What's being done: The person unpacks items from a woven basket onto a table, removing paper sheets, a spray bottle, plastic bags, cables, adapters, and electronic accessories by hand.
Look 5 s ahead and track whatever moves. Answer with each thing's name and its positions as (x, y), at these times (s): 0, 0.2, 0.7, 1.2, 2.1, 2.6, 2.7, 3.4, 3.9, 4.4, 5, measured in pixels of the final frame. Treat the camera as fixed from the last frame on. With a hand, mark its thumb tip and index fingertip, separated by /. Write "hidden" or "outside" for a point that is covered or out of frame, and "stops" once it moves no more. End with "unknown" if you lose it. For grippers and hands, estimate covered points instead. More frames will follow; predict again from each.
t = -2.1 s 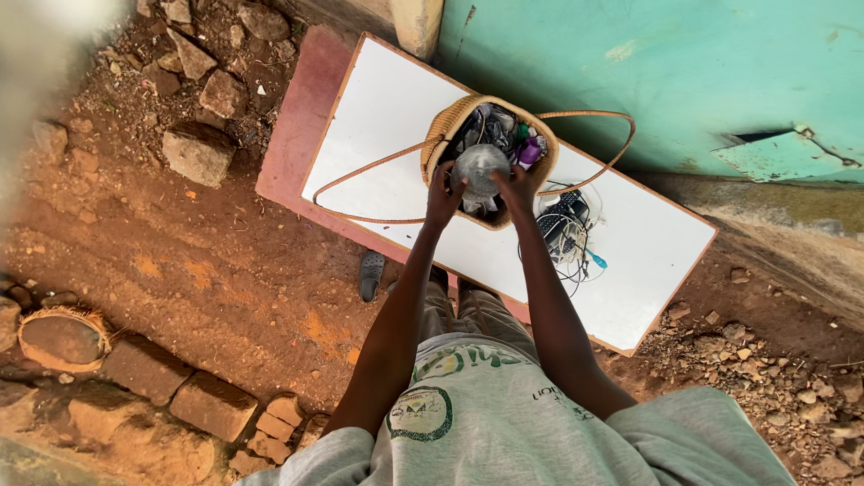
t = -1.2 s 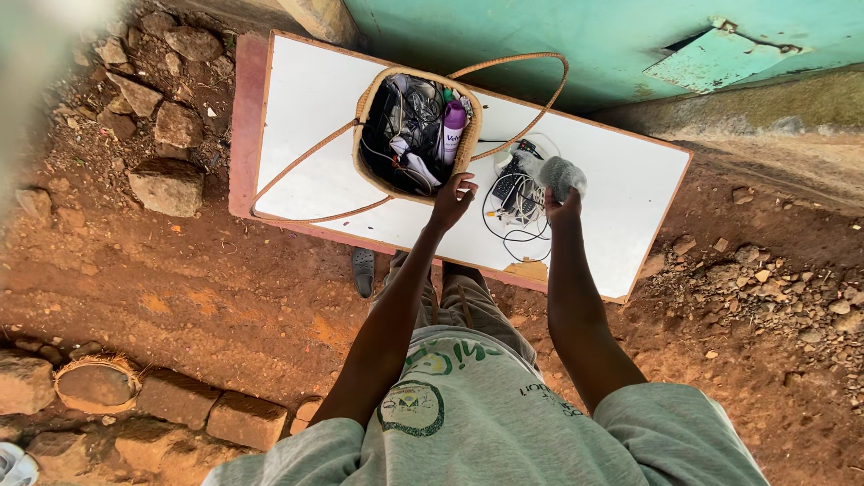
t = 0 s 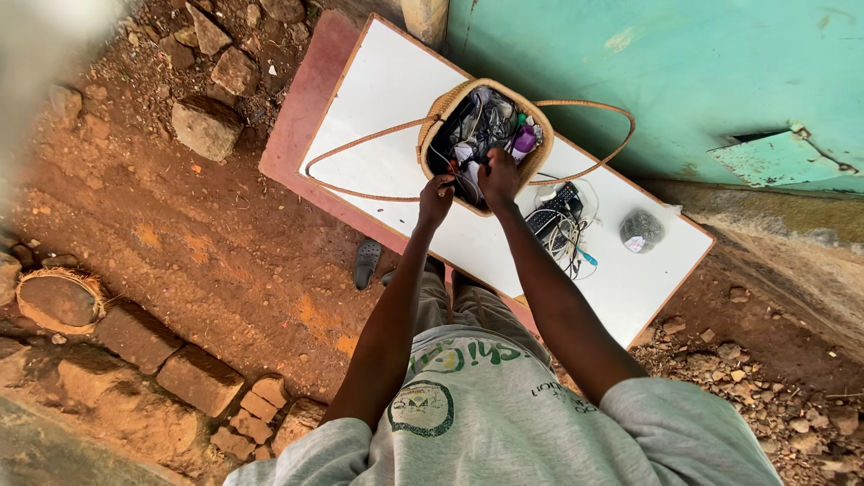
white paper sheets: (471, 173) (469, 159) (489, 159) (485, 153) (451, 139) (472, 135) (472, 139) (476, 156) (471, 151) (468, 162) (480, 165)
left hand: (451, 186)/(451, 175) (457, 185)/(456, 174) (472, 173)/(460, 142) (473, 132)/(476, 126) (418, 115)/(424, 126) (459, 125)/(452, 134) (463, 130)/(457, 137) (459, 139)/(458, 147) (461, 140)/(450, 122) (452, 151)/(446, 140) (455, 150)/(444, 120)
right hand: (482, 165)/(491, 154) (476, 168)/(484, 149) (509, 156)/(514, 151) (530, 142)/(525, 149) (517, 164)/(513, 161) (457, 165)/(494, 124) (467, 161)/(494, 130) (494, 162)/(490, 156) (469, 186)/(485, 150) (482, 194)/(484, 186) (491, 190)/(491, 182)

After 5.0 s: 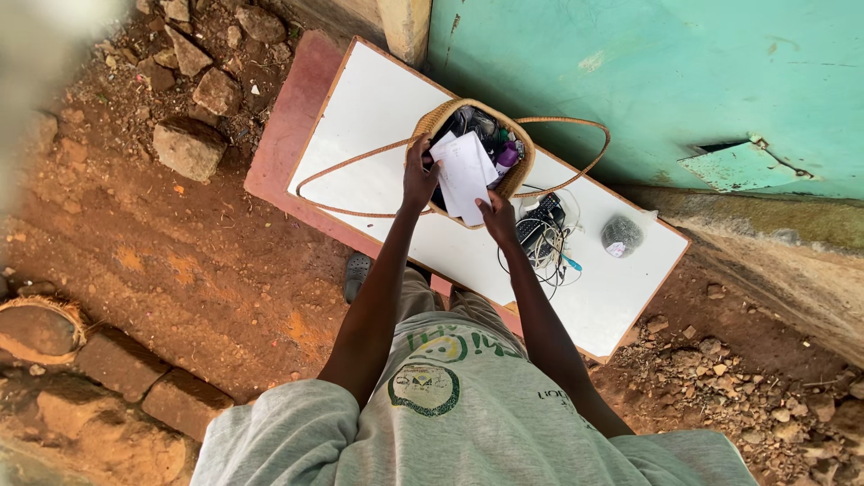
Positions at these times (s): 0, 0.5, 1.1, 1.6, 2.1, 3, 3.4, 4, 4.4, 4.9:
white paper sheets: (464, 175) (468, 183) (463, 190) (451, 175) (462, 171) (476, 172) (482, 174) (501, 184) (513, 191) (500, 175)
left hand: (439, 163)/(427, 135) (436, 166)/(432, 169) (430, 172)/(425, 177) (445, 176)/(422, 156) (450, 173)/(444, 152) (459, 158)/(456, 146) (469, 167)/(465, 155) (484, 176)/(483, 166) (497, 182)/(496, 173) (487, 180)/(480, 171)
right hand: (477, 200)/(477, 192) (493, 195)/(498, 191) (488, 203)/(485, 203) (461, 207)/(462, 198) (484, 173)/(498, 162) (489, 177)/(488, 170) (493, 182)/(494, 177) (504, 193)/(501, 193) (499, 207)/(507, 209) (492, 198)/(493, 195)

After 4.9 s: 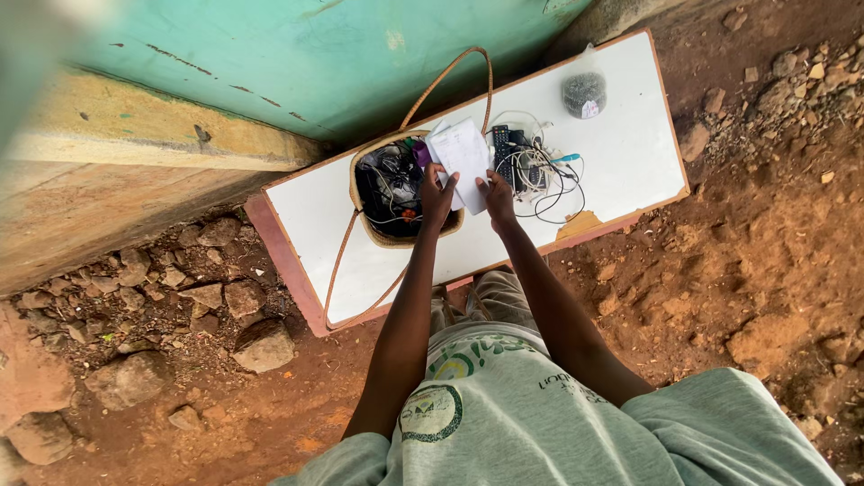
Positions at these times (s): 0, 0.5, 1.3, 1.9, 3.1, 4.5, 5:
white paper sheets: (462, 162) (509, 156) (553, 150) (572, 143) stops
purple spray bottle: (423, 157) (423, 157) (423, 157) (423, 157) (423, 157) (437, 154) (447, 171)
left hand: (458, 174)/(447, 173) (486, 186)/(482, 177) (499, 181)/(499, 172) (413, 223)/(413, 218) (411, 219)/(412, 213) (362, 189)/(376, 200) (433, 207)/(425, 211)
right hand: (477, 178)/(477, 173) (523, 167)/(526, 159) (567, 170)/(578, 161) (414, 197)/(415, 184) (408, 187)/(401, 173) (444, 163)/(431, 134) (447, 177)/(439, 155)

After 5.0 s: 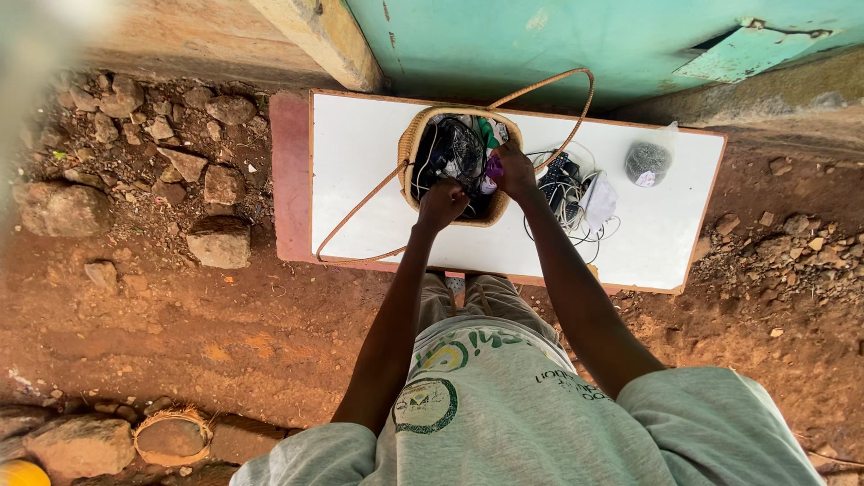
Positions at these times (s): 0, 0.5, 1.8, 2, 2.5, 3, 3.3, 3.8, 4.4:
purple spray bottle: (493, 171) (551, 171) (665, 167) (658, 167) (644, 157) stops
flat pink and white packet: hidden hidden hidden hidden hidden hidden hidden (519, 151) (568, 170)
left hand: (464, 198)/(455, 199) (541, 195)/(533, 147) (617, 212)/(622, 182) (602, 213)/(608, 182) (516, 201)/(514, 177) (447, 193)/(444, 179) (445, 193)/(442, 179) (480, 180)/(467, 152) (546, 191)/(543, 185)
right hand: (490, 177)/(493, 153) (557, 183)/(576, 151) (659, 167)/(686, 154) (651, 168)/(679, 150) (565, 163)/(588, 151) (470, 139)/(498, 118) (478, 128)/(502, 139) (541, 151)/(545, 146) (573, 185)/(580, 181)

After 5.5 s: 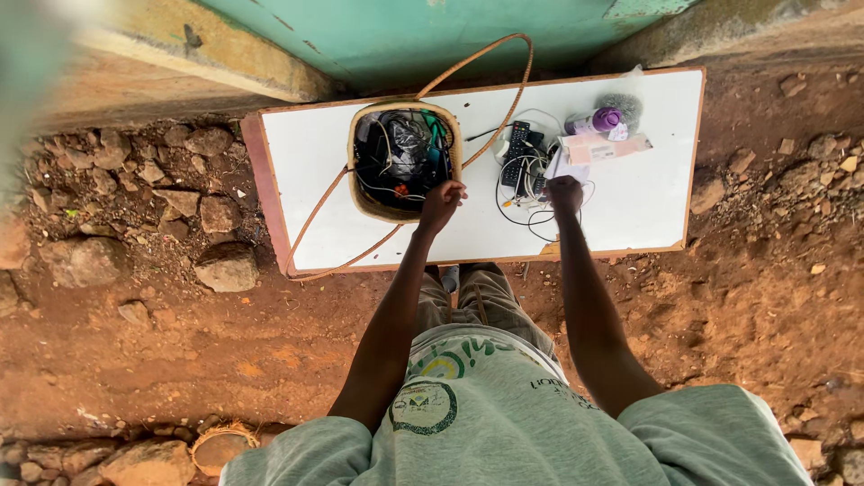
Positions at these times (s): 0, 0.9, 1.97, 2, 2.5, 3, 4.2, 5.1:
small orange accessory: (401, 190) (401, 190) (406, 183) (406, 181) (457, 185) (583, 161) (621, 139) (621, 139)
left hand: (461, 189)/(465, 186) (384, 189)/(386, 189) (390, 189)/(391, 184) (388, 189)/(389, 183) (442, 181)/(446, 169) (488, 190)/(492, 181) (405, 183)/(409, 183) (390, 181)/(395, 180)
right hand: (547, 176)/(546, 180) (430, 180)/(429, 171) (398, 183)/(404, 189) (395, 176)/(397, 184) (454, 166)/(452, 159) (577, 164)/(577, 157) (413, 140)/(426, 110) (426, 151)/(429, 145)

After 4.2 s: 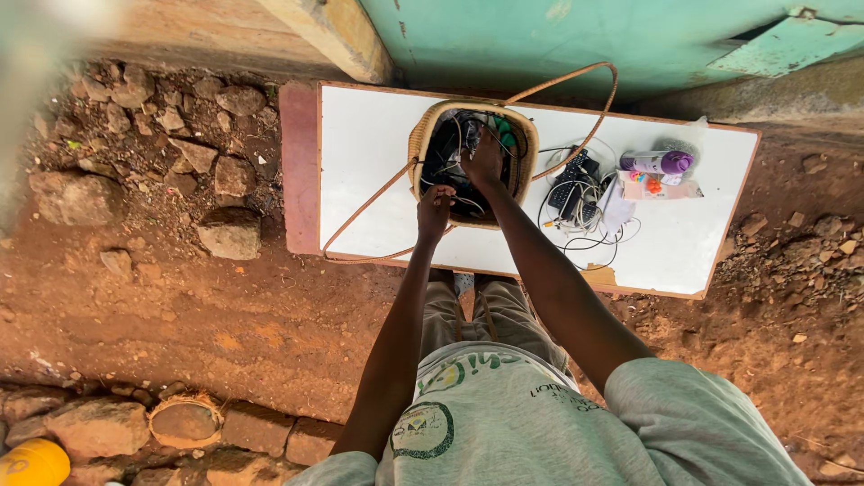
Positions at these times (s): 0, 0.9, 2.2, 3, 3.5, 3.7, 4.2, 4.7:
black adapter with white cable: hidden hidden (494, 175) (505, 202) (496, 242) (490, 235) (486, 223) (497, 226)
left hand: (448, 190)/(451, 190) (435, 185)/(439, 185) (497, 190)/(490, 155) (510, 182)/(511, 184) (518, 237)/(514, 241) (501, 227)/(508, 224) (490, 198)/(495, 186) (514, 207)/(526, 196)
right hand: (462, 148)/(482, 121) (472, 162)/(476, 157) (558, 145)/(548, 163) (525, 176)/(518, 182) (471, 173)/(474, 181) (490, 176)/(490, 185) (510, 207)/(502, 209) (547, 199)/(544, 209)

